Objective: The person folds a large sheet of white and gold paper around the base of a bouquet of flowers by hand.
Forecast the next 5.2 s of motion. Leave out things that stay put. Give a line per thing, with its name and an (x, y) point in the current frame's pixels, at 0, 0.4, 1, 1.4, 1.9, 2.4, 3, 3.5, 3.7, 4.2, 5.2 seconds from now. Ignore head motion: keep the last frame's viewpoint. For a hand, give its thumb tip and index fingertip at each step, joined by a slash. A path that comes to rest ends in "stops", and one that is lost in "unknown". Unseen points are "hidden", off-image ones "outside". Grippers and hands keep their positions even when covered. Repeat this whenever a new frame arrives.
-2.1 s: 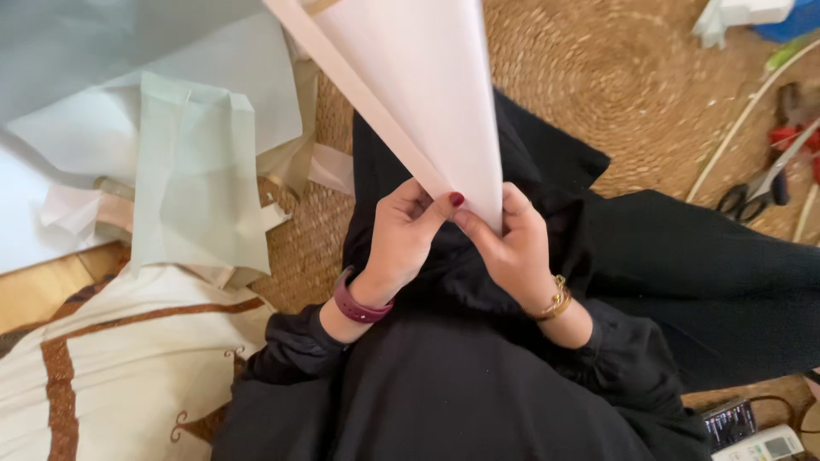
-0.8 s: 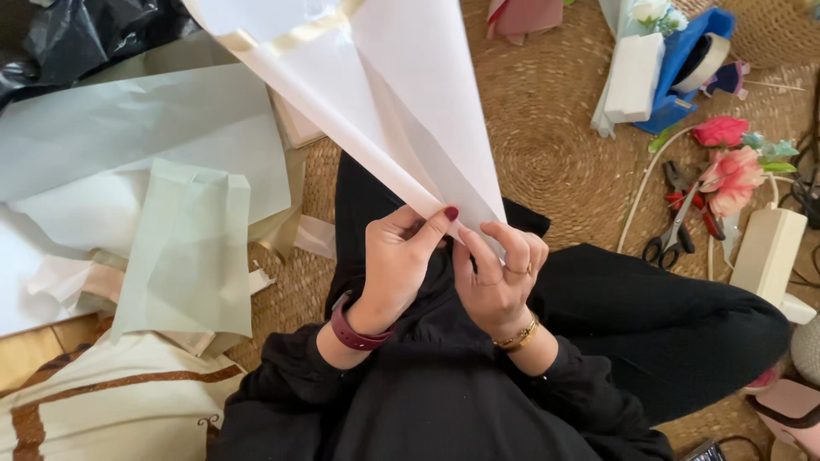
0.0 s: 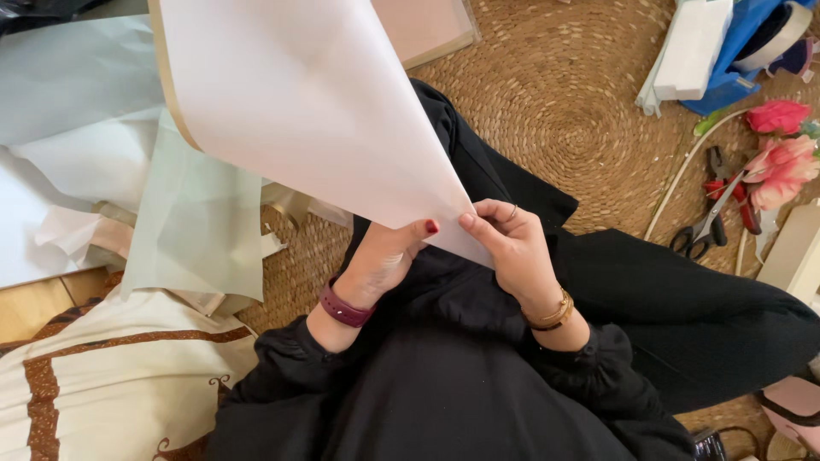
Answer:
white wrapping paper with gold border: (307, 102) (363, 116) (355, 123) (353, 148) (353, 121) (328, 134) (325, 128) (301, 120) (279, 123) (303, 129) (295, 113)
left hand: (443, 219)/(430, 181) (434, 205)/(422, 203) (400, 181)/(393, 176) (387, 189)/(375, 187) (411, 199)/(421, 197) (409, 194)/(413, 183) (409, 189)/(416, 174) (392, 184)/(404, 171) (371, 173)/(383, 160) (378, 165)/(387, 155) (381, 156)/(391, 145)
right hand: (462, 217)/(464, 216) (447, 218)/(450, 207) (443, 230)/(442, 203) (444, 240)/(445, 205) (437, 237)/(429, 221) (444, 249)/(437, 236) (448, 254)/(456, 255) (442, 264)/(449, 264) (447, 265)/(456, 256) (464, 254)/(477, 253) (476, 246)/(481, 245)

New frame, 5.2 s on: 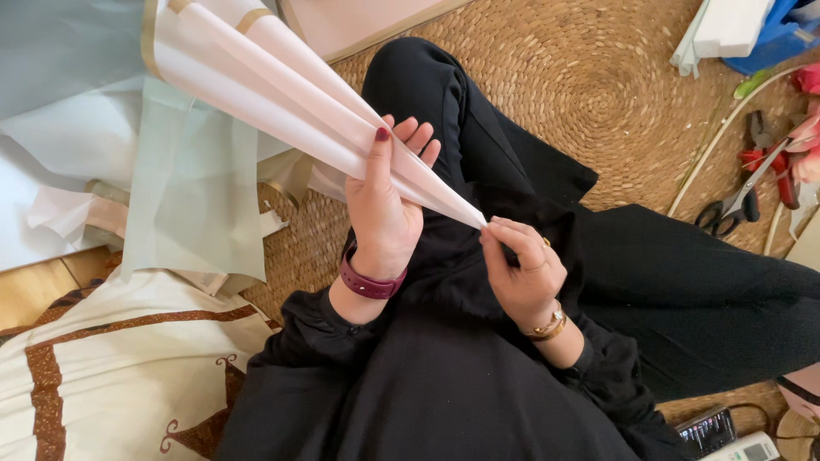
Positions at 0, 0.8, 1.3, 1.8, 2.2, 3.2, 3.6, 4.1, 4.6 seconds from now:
white wrapping paper with gold border: (282, 83) (374, 69) (384, 63) (359, 63) (362, 56) (468, 70) (359, 82) (254, 98) (240, 122)
left hand: (380, 131)/(392, 118) (471, 166)/(473, 147) (468, 166)/(476, 144) (463, 191)/(481, 136) (477, 197)/(477, 135) (473, 185)/(473, 183) (478, 172)/(511, 177) (495, 222)/(508, 167) (499, 208)/(513, 194)
right hand: (485, 228)/(490, 228) (477, 206)/(476, 201) (459, 213)/(474, 196) (470, 215)/(483, 210) (475, 210)/(481, 206) (508, 196)/(511, 200) (499, 205)/(503, 202) (498, 206)/(486, 187) (494, 212)/(497, 208)

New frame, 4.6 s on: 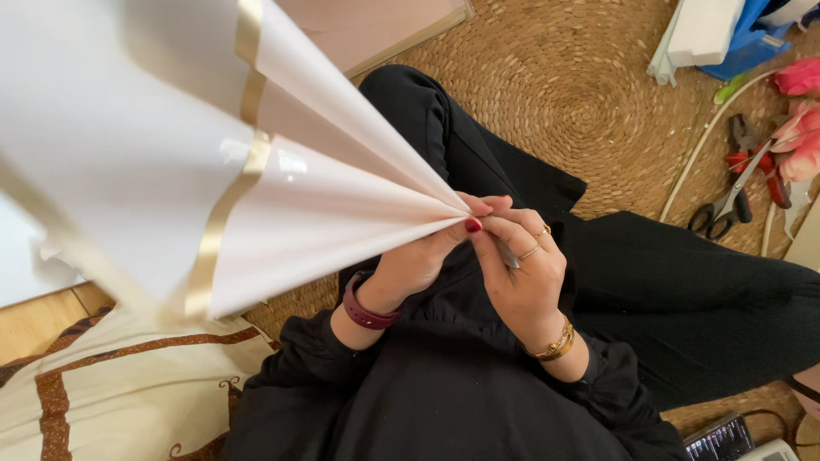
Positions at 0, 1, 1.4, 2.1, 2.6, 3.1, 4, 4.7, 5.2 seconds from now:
white wrapping paper with gold border: (231, 154) (259, 70) (211, 134) (511, 30) outside outside outside outside (543, 3)
left hand: (480, 221)/(494, 207) (427, 179)/(451, 183) (453, 198)/(475, 203) (519, 230)/(532, 196) (522, 180)/(534, 158) (534, 173)/(537, 144) (540, 140)/(546, 136) (562, 205)/(566, 175) (569, 206)/(564, 174)
right hand: (477, 225)/(479, 221) (491, 264)/(501, 255) (474, 263)/(495, 253) (517, 215)/(514, 222) (518, 203)/(518, 214) (520, 201)/(522, 212) (525, 201)/(526, 209) (543, 197)/(540, 206) (520, 218)/(526, 224)

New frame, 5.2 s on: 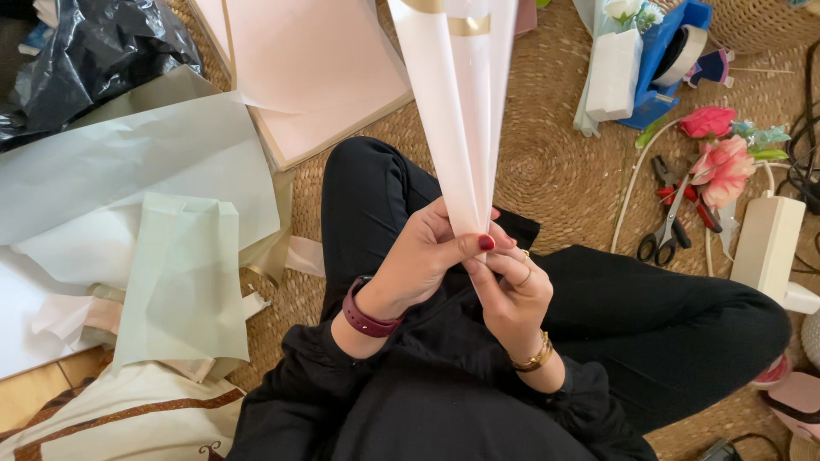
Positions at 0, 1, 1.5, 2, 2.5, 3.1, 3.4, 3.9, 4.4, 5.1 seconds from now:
white wrapping paper with gold border: (459, 90) (471, 109) (434, 108) (382, 132) (236, 208) (252, 318) (231, 306) (294, 184) (290, 207) (312, 192)
left hand: (499, 241)/(495, 216) (471, 224)/(489, 209) (470, 233)/(462, 205) (438, 237)/(432, 237) (389, 234)/(405, 223) (330, 255)/(370, 246) (368, 266)/(383, 249) (384, 261)/(380, 269) (387, 303)/(370, 315) (352, 252)/(355, 255)
right hand: (471, 257)/(476, 261) (478, 268)/(477, 263) (491, 246)/(497, 244) (495, 240)/(509, 234) (454, 280)/(455, 276) (422, 306)/(419, 303) (436, 303)/(434, 297) (407, 268)/(422, 236) (400, 271)/(400, 273) (433, 266)/(433, 263)

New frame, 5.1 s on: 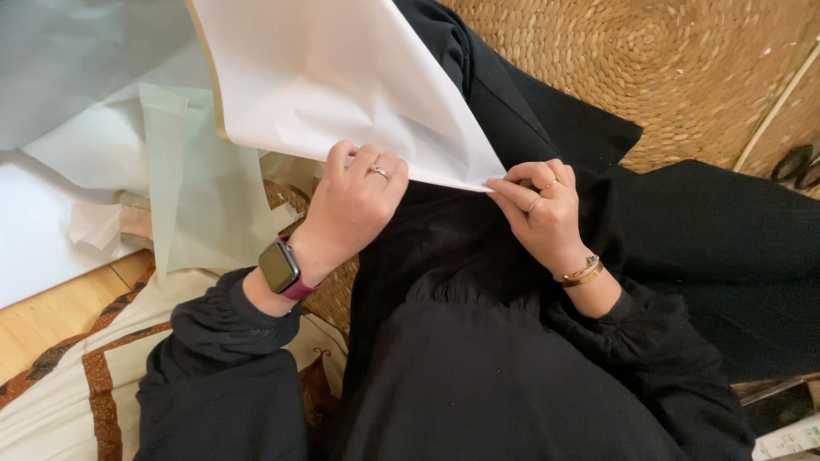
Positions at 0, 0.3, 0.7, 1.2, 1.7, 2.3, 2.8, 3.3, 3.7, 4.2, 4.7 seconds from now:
white wrapping paper with gold border: (336, 83) (351, 79) (325, 100) (334, 102) (341, 88) (335, 96) (333, 83) (347, 70) (328, 74) (345, 58) (373, 51)
left hand: (391, 169)/(394, 171) (428, 180)/(428, 181) (413, 189)/(409, 189) (400, 181)/(397, 180) (388, 173)/(418, 155) (428, 186)/(432, 186) (428, 181)/(426, 194) (402, 155)/(403, 174) (411, 166)/(409, 179) (418, 183)/(420, 179) (440, 163)/(439, 173)
right hand: (493, 184)/(493, 180) (496, 189)/(492, 187) (501, 188)/(500, 188) (470, 189)/(473, 191) (468, 197)/(468, 196) (469, 195)/(471, 195) (470, 202)/(474, 199) (499, 200)/(494, 205) (460, 199)/(461, 180) (447, 174)/(450, 175) (464, 175)/(481, 154)

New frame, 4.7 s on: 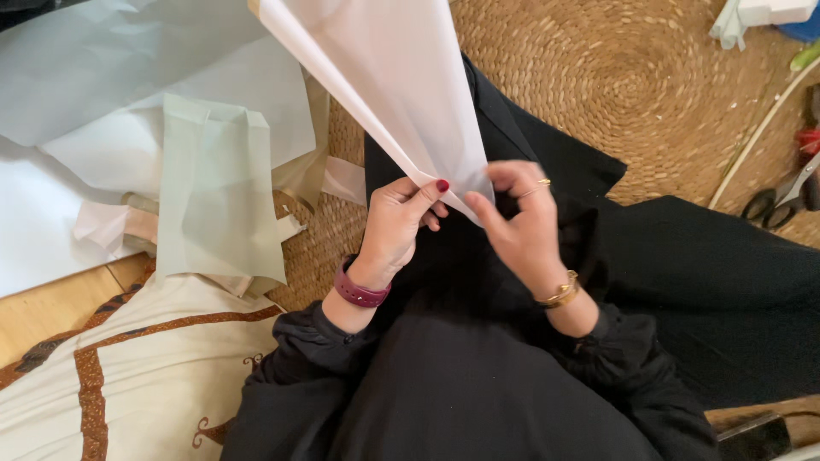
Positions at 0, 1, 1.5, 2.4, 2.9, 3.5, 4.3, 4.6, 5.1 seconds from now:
white wrapping paper with gold border: (391, 77) (400, 107) (377, 241) (324, 180) (290, 185) (299, 186) (320, 190) (297, 177) (295, 159)
left hand: (444, 182)/(442, 191) (468, 214)/(463, 200) (435, 215)/(430, 216) (443, 217)/(436, 208) (430, 221)/(435, 218) (443, 228)/(442, 230) (421, 218)/(419, 213) (410, 212)/(410, 217) (449, 207)/(439, 208)
right hand: (467, 193)/(483, 174) (488, 182)/(484, 185) (490, 229)/(493, 226) (473, 222)/(470, 221) (453, 250)/(457, 229) (476, 235)/(477, 228) (467, 224)/(470, 229) (470, 224)/(471, 220) (471, 223)/(470, 218)

